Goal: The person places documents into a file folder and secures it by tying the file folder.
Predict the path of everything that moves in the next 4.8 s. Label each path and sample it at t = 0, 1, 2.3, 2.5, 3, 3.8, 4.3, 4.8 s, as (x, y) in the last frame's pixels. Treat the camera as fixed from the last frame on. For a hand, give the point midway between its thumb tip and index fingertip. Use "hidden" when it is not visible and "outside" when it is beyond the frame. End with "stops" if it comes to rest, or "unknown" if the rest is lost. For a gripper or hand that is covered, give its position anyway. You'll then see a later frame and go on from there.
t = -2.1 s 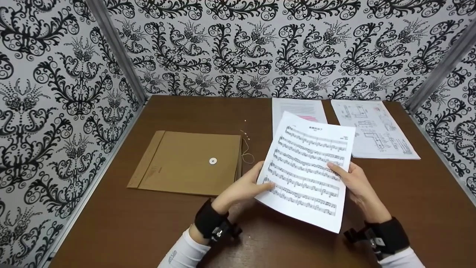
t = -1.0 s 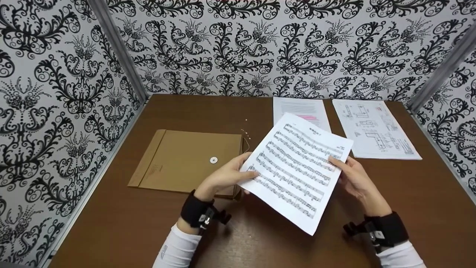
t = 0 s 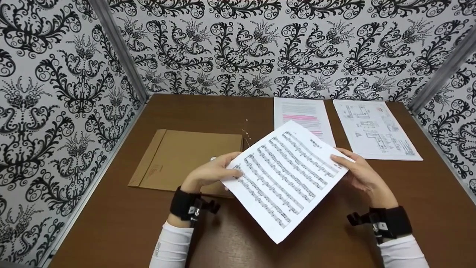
stack of sheet music: (286, 176) (284, 178) (289, 157) (288, 155) (286, 152) (284, 156) (285, 166) (287, 173)
left hand: (248, 168) (246, 170) (246, 153) (249, 154) (255, 155) (249, 155) (250, 161) (252, 164)
right hand: (331, 155) (327, 162) (340, 152) (338, 151) (336, 149) (332, 155) (331, 156) (324, 162)

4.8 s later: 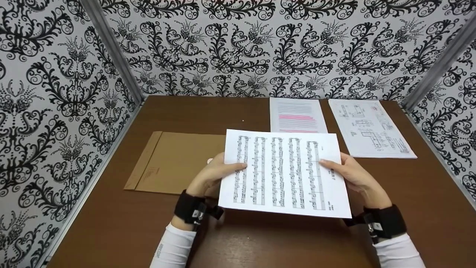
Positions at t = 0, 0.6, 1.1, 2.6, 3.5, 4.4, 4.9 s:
stack of sheet music: (283, 173) (284, 171) (283, 172) (277, 165) (277, 158) (281, 160) (284, 160)
left hand: (249, 165) (249, 166) (248, 165) (226, 161) (229, 161) (236, 168) (240, 168)
right hand: (320, 161) (317, 164) (313, 168) (306, 161) (304, 150) (309, 149) (312, 150)

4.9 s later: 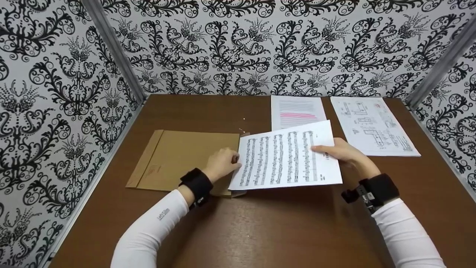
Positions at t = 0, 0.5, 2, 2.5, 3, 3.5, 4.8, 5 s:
right hand: (312, 149) (312, 148) (310, 144) (308, 145) (307, 147) (307, 150) (305, 155) (305, 156)

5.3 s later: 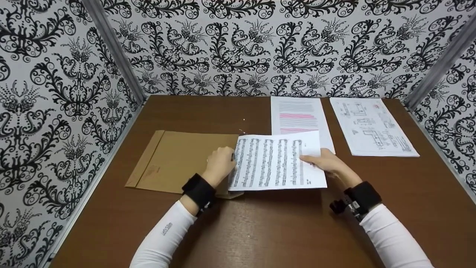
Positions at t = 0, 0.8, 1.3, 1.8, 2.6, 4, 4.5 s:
stack of sheet music: (275, 162) (268, 164) (264, 164) (260, 164) (256, 163) stops
right hand: (301, 158) (287, 158) (277, 157) (270, 156) (263, 157) (256, 155) (261, 158)

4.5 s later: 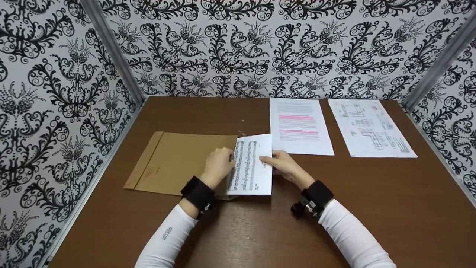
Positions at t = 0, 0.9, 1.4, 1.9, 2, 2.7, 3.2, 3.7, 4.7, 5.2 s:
right hand: (260, 159) (268, 166) (266, 164) (261, 164) (261, 164) (256, 164) (251, 166) (247, 166) (252, 172) (254, 170)

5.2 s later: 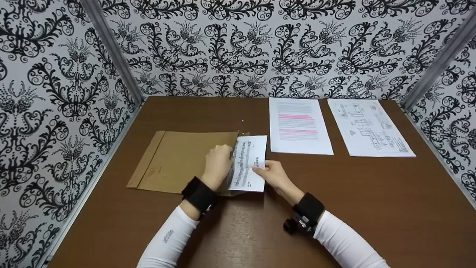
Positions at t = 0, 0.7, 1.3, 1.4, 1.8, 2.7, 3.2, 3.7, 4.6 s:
stack of sheet music: (248, 164) (247, 160) (244, 161) (245, 160) (247, 160) (244, 158) (242, 159) stops
right hand: (254, 169) (251, 167) (246, 166) (247, 166) (250, 167) (244, 166) (239, 166) (238, 168) (237, 171)

